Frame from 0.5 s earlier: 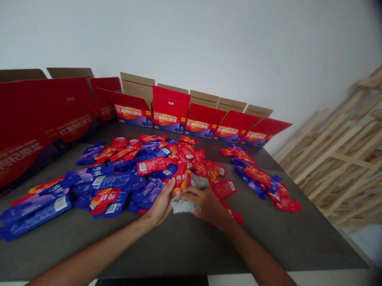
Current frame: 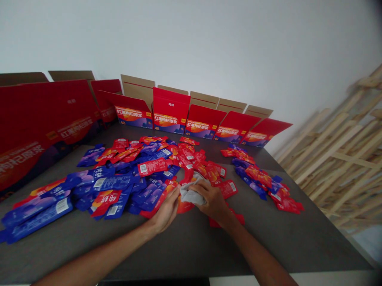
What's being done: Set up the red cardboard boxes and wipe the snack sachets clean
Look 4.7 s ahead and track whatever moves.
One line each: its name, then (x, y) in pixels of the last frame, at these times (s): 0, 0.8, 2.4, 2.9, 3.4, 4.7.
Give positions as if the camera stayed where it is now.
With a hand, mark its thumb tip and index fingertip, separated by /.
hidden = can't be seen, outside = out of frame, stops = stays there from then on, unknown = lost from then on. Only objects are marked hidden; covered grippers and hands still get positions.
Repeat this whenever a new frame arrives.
white wiping cloth: (192, 194) (192, 194) (206, 194) (242, 164) (241, 166) (205, 178)
red snack sachet: (184, 200) (185, 201) (191, 182) hidden hidden hidden
right hand: (192, 200)/(186, 190) (191, 200)/(186, 190) (202, 183)/(204, 185) (246, 152)/(245, 156) (247, 153)/(252, 156) (204, 184)/(201, 176)

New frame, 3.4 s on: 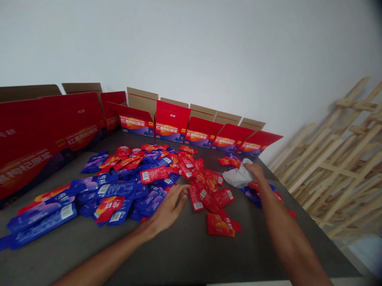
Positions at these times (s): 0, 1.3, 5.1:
white wiping cloth: (238, 175) (204, 185) (197, 195)
left hand: (186, 194)/(191, 188) (172, 204)/(170, 191) (185, 196)/(192, 191)
right hand: (243, 162)/(247, 165) (202, 192)/(200, 183) (195, 199)/(192, 190)

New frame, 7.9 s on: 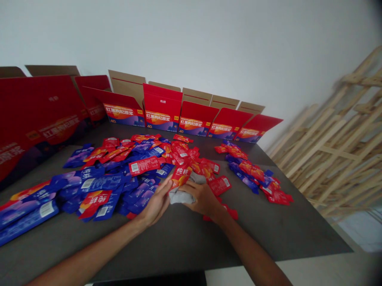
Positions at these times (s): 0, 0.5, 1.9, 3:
white wiping cloth: (183, 195) (198, 185) (243, 168) (203, 185)
red snack sachet with barcode: (144, 166) (144, 166) (144, 166) (153, 164)
left hand: (174, 180)/(178, 170) (176, 182)/(182, 173) (175, 206)/(182, 214) (151, 170)/(147, 158)
right hand: (182, 202)/(176, 192) (191, 181)/(192, 179) (241, 152)/(245, 153) (199, 171)/(198, 169)

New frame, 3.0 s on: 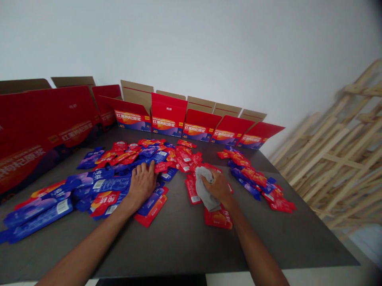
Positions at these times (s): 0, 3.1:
white wiping cloth: (206, 189) (181, 199)
right hand: (201, 176)/(201, 174) (179, 207)/(172, 198)

